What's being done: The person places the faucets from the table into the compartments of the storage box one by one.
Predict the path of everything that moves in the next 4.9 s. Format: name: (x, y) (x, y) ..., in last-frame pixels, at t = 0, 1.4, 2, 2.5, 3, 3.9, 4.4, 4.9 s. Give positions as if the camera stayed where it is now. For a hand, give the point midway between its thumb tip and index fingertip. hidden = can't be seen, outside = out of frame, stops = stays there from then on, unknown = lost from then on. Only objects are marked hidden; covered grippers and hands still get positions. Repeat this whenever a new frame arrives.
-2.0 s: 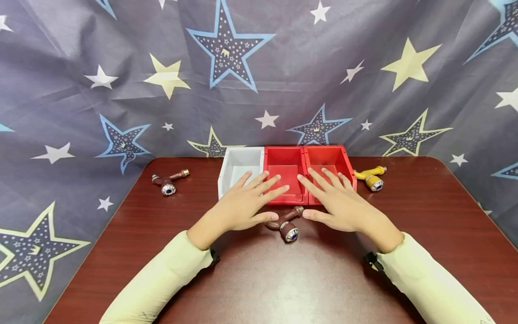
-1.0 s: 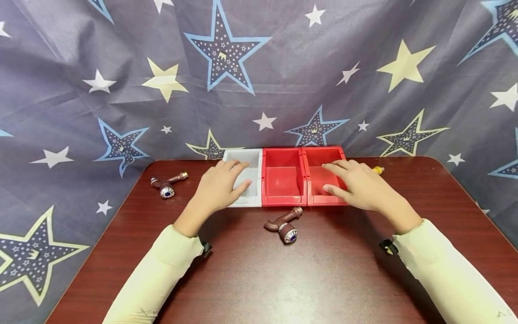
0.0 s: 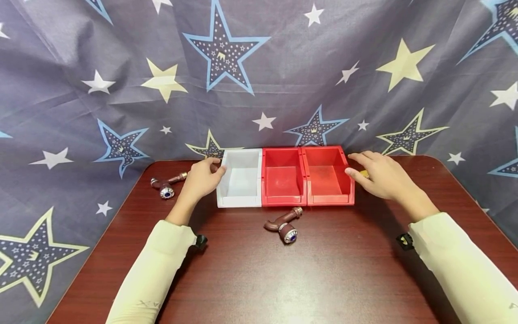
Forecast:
yellow plastic faucet: (365, 174) (360, 175) stops
right hand: (340, 163) (354, 177) stops

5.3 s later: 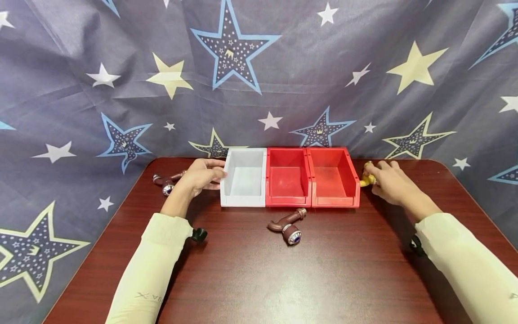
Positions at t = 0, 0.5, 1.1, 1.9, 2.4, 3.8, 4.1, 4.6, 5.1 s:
yellow plastic faucet: (369, 179) (372, 172) (368, 159) (341, 165) (324, 174) (317, 181) (317, 182) stops
right hand: (362, 182) (367, 173) (366, 157) (342, 159) (328, 168) (319, 176) stops

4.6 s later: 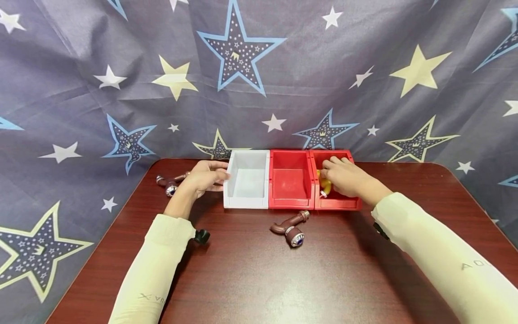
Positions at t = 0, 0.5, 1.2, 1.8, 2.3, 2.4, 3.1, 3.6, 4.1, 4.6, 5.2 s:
right hand: (319, 182) (320, 181) (320, 180) (324, 181) (326, 175) (326, 173) (318, 179) (306, 195) (292, 213) (282, 229) (281, 237)

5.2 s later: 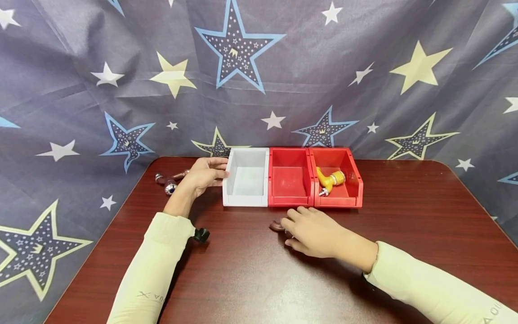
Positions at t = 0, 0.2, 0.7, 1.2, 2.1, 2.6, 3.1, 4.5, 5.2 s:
brown plastic faucet: (278, 227) (278, 227) (280, 231) (283, 232) (281, 234) (281, 233) (282, 231) (287, 174) (282, 173)
right hand: (280, 235) (281, 236) (282, 237) (284, 240) (282, 237) (280, 237) (281, 236) (283, 183) (278, 179)

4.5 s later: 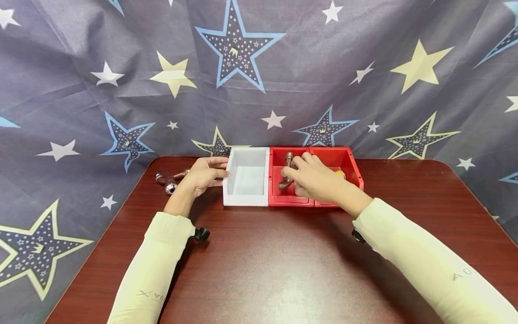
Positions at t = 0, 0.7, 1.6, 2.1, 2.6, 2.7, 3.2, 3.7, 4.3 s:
brown plastic faucet: (287, 174) (282, 173) (280, 180) (281, 183) (280, 184) (280, 184) (283, 182) stops
right hand: (284, 183) (279, 178) (277, 181) (276, 182) (276, 182) (276, 182) (277, 181) (276, 176) (285, 164)

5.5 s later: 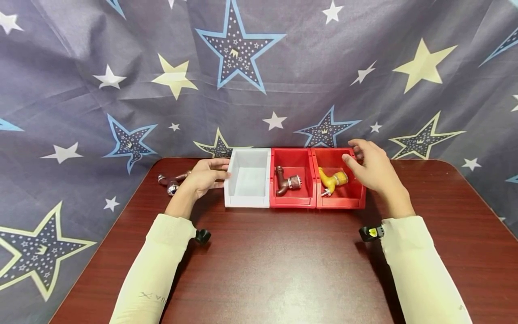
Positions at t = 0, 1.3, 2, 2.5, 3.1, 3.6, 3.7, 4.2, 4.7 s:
left hand: (225, 168) (226, 168) (226, 168) (226, 168) (225, 168) (220, 161) (218, 160) (197, 160) (186, 166)
right hand: (339, 151) (353, 164) (348, 171) stops

